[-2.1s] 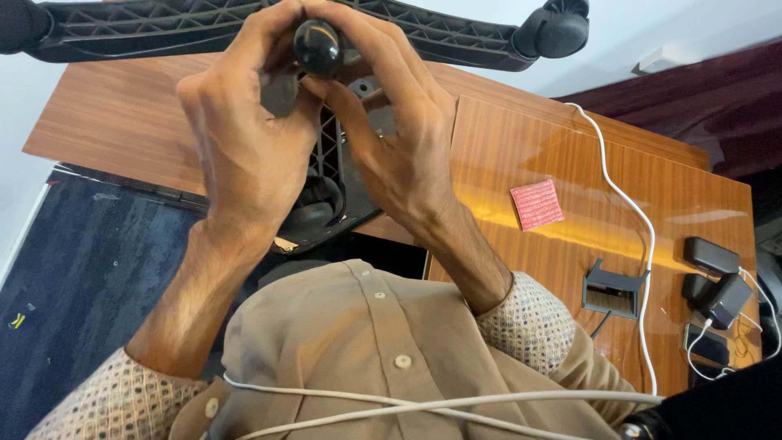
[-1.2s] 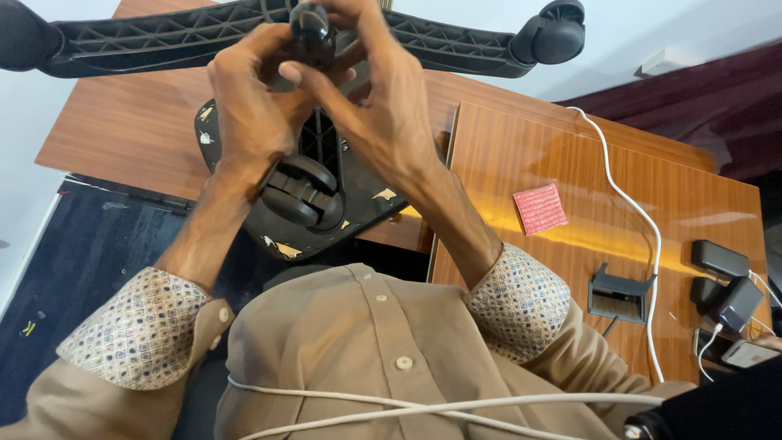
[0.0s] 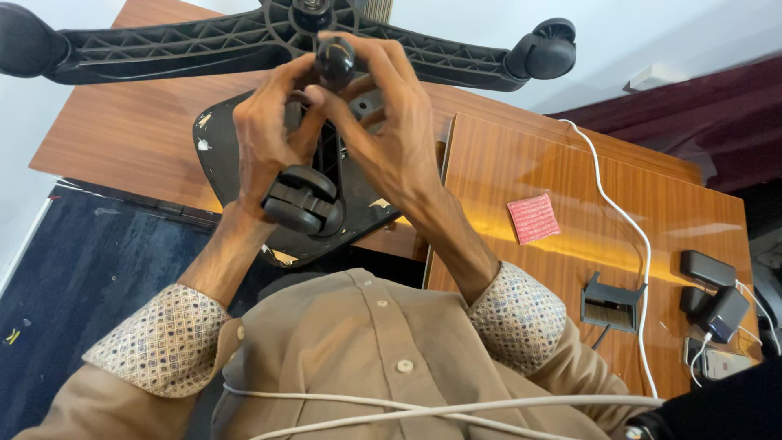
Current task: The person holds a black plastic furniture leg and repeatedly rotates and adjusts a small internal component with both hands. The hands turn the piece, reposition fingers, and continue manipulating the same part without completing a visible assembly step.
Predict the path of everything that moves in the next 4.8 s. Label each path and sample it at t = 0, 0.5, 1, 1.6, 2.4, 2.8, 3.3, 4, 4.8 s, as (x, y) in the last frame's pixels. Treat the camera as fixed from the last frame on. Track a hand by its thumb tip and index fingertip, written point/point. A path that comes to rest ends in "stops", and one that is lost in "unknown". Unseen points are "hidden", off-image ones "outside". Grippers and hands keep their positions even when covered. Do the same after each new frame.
black-handled screwdriver: (335, 64) (329, 56) (339, 63) (354, 69) (348, 66) (349, 68) (342, 71) (347, 71) (330, 66)
left hand: (334, 88)/(324, 57) (326, 88)/(324, 63) (341, 84)/(335, 50) (356, 91)/(357, 56) (344, 95)/(339, 48) (341, 92)/(340, 54) (350, 99)/(339, 57) (348, 98)/(336, 61) (330, 94)/(327, 61)
right hand: (313, 99)/(327, 39) (312, 95)/(330, 35) (310, 95)/(340, 38) (339, 97)/(365, 45) (327, 103)/(328, 41) (311, 92)/(346, 37) (321, 100)/(339, 37) (306, 96)/(339, 37) (294, 92)/(300, 24)

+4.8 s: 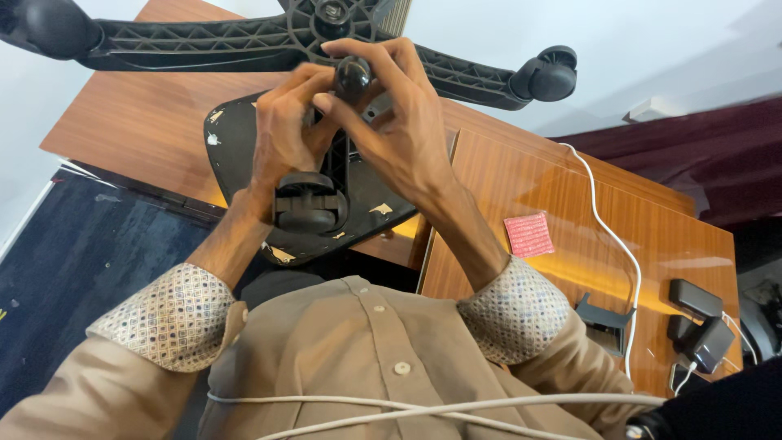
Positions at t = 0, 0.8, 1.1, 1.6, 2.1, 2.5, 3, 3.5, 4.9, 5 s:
black-handled screwdriver: (352, 81) (350, 73) (350, 83) (354, 76) (361, 74) (361, 79) (358, 75) (359, 71) (283, 82) (290, 75)
black wheeled office chair base: (331, 21) (331, 21) (331, 21) (331, 21) (331, 21) (331, 21) (331, 21) (336, 32) (345, 53) (354, 52)
left hand: (349, 106)/(349, 76) (349, 100)/(342, 66) (355, 99)/(347, 78) (356, 107)/(344, 69) (358, 107)/(347, 64) (351, 101)/(349, 75) (363, 131)/(296, 60) (350, 134)/(354, 153) (245, 155)/(238, 155) (241, 152)/(230, 145)
right hand: (318, 103)/(329, 42) (346, 108)/(346, 41) (317, 106)/(344, 54) (334, 104)/(353, 55) (339, 103)/(350, 44) (323, 102)/(349, 58) (322, 99)/(345, 60) (319, 97)/(347, 70) (287, 116)/(292, 62) (292, 109)/(300, 63)

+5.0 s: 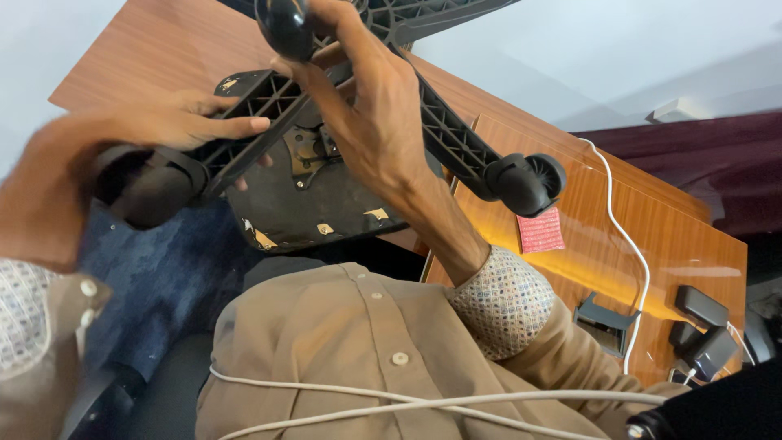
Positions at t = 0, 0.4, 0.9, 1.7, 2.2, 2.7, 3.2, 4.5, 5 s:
black-handled screwdriver: (288, 31) (376, 87) (438, 79) (314, 91) (317, 67) (302, 69) (310, 64) (328, 74) (315, 64)
black wheeled office chair base: (360, 17) (345, 20) (334, 24) (342, 23) outside stops
left hand: (235, 117)/(224, 109) (239, 93)/(227, 54) (400, 143)/(419, 154) (304, 138)/(337, 148) (254, 112)/(268, 90) (310, 136)/(296, 87) (288, 111)/(317, 91) (306, 141)/(317, 99) (306, 127)/(312, 90)
right hand: (289, 69)/(300, 17) (345, 118)/(375, 71) (413, 95)/(443, 55) (307, 95)/(312, 53) (340, 35)/(336, 13) (284, 88)/(313, 29) (314, 85)/(322, 13) (300, 120)/(319, 21) (305, 100)/(320, 7)

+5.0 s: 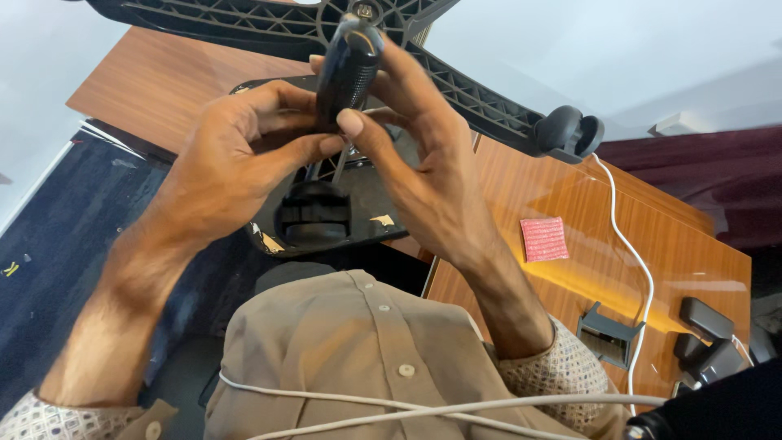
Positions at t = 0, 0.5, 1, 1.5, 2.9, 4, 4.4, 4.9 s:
black-handled screwdriver: (345, 88) (359, 91) (359, 103) (371, 114) (346, 123) (318, 108) (312, 107) (317, 97)
left hand: (331, 145)/(336, 109) (337, 148)/(344, 108) (337, 160)/(338, 125) (352, 174)/(347, 135) (327, 172)/(323, 127) (312, 163)/(310, 129) (318, 166)/(304, 121) (323, 169)/(311, 122)
right hand: (340, 124)/(355, 38) (331, 130)/(349, 51) (322, 142)/(341, 78) (321, 150)/(345, 99) (299, 163)/(314, 86) (301, 160)/(317, 79) (286, 163)/(302, 106) (299, 161)/(315, 79)

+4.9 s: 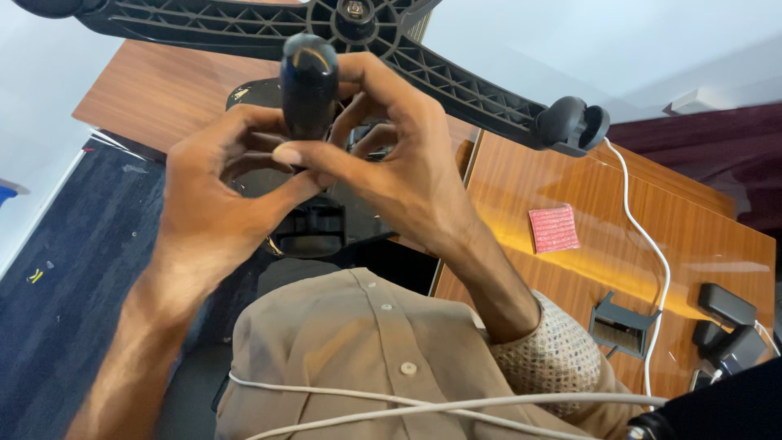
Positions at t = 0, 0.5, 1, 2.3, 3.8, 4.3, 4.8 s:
black-handled screwdriver: (309, 98) (325, 76) (329, 88) (327, 96) (316, 105) (345, 107) (350, 106)
left hand: (319, 170)/(305, 123) (340, 199)/(311, 121) (312, 207)/(310, 174) (323, 160)/(326, 130) (327, 167)/(320, 135) (348, 166)/(328, 130) (347, 168)/(341, 134)
right hand: (293, 163)/(305, 79) (318, 110)/(328, 45) (318, 128)/(335, 61) (313, 152)/(312, 73) (332, 159)/(329, 82) (319, 159)/(347, 109) (331, 155)/(343, 100)

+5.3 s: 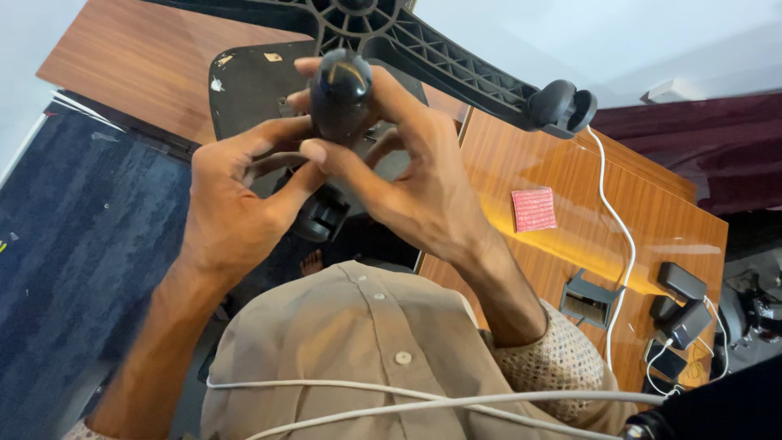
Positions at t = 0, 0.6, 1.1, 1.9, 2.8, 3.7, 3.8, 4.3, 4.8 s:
black-handled screwdriver: (341, 104) (331, 97) (333, 100) (350, 85) (371, 92) (364, 87) (375, 92) (372, 89) (368, 92)
left hand: (328, 161)/(326, 119) (322, 154)/(319, 116) (322, 149)/(313, 110) (334, 142)/(324, 89) (358, 127)/(337, 79) (367, 142)/(343, 74) (363, 138)/(345, 76) (363, 144)/(345, 89) (364, 151)/(343, 88)
right hand: (322, 159)/(322, 79) (292, 148)/(307, 88) (294, 148)/(316, 95) (334, 136)/(340, 51) (324, 136)/(348, 79) (322, 134)/(345, 75) (323, 135)/(348, 86) (329, 140)/(359, 82) (334, 139)/(354, 88)

